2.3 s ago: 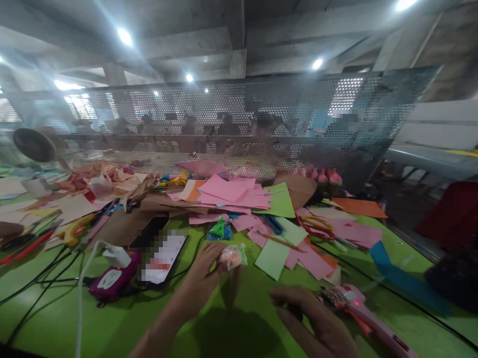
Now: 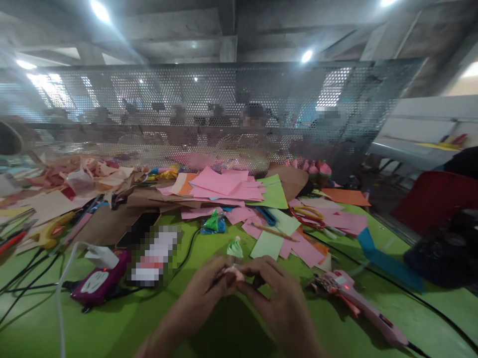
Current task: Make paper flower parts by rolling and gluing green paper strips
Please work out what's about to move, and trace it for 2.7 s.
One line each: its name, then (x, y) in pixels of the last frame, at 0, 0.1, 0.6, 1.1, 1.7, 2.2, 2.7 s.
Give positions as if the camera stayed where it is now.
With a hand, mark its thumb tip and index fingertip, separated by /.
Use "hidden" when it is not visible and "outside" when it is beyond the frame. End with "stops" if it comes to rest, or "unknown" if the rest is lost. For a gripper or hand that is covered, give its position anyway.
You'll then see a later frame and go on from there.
peach clay lump: (235, 276) (235, 276) (235, 284) (240, 276) (254, 275) (259, 269) (265, 264)
small clear plastic bag: (231, 271) (231, 270) (231, 272) (229, 276) (237, 284) (244, 288) (212, 224)
left hand: (235, 272)/(237, 282) (235, 272)/(237, 284) (238, 270)/(240, 281) (239, 276)/(242, 280) (229, 291)/(235, 296) (226, 301)/(234, 296) (203, 228)/(211, 224)
right hand: (240, 279)/(238, 276) (239, 280)/(236, 277) (244, 283)/(245, 287) (243, 275)/(248, 278) (251, 273)/(257, 274) (263, 263)/(263, 263) (270, 260)/(267, 256)

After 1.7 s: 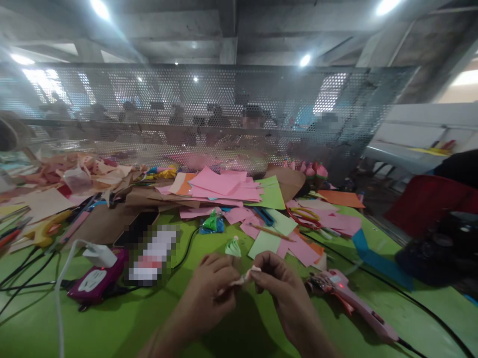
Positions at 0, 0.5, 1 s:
peach clay lump: (252, 273) (258, 267) (263, 262)
small clear plastic bag: (236, 282) (242, 286) (211, 223)
left hand: (228, 289)/(233, 294) (225, 299)/(233, 294) (202, 228)/(210, 223)
right hand: (250, 271)/(256, 272) (261, 262)/(262, 262) (268, 259)/(265, 255)

